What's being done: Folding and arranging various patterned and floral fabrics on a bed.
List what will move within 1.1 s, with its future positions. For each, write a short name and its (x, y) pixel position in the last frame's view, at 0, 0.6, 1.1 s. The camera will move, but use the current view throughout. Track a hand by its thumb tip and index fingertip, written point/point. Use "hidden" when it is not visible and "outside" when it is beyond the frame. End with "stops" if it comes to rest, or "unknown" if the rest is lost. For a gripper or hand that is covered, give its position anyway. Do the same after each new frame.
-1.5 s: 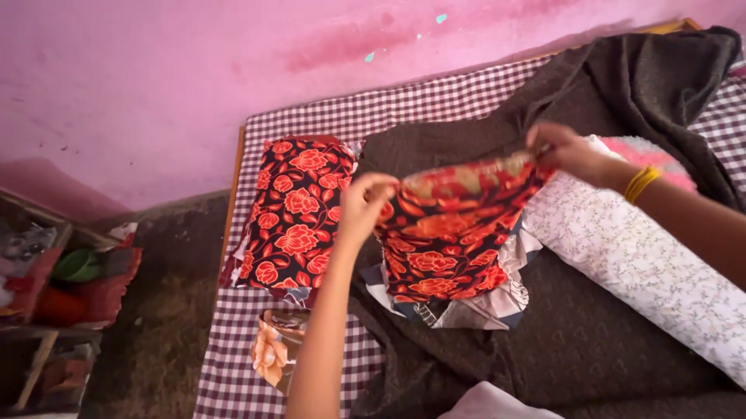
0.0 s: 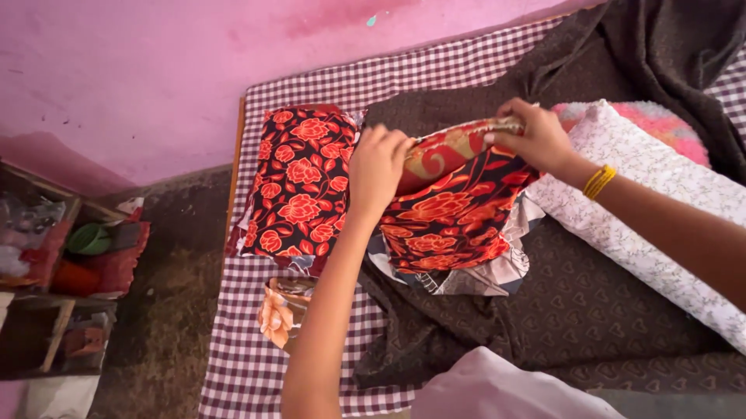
left hand: (410, 137)/(402, 141) (419, 191)/(414, 181) (406, 175)/(393, 168)
right hand: (488, 139)/(500, 119) (479, 146)/(501, 109) (481, 188)/(473, 136)

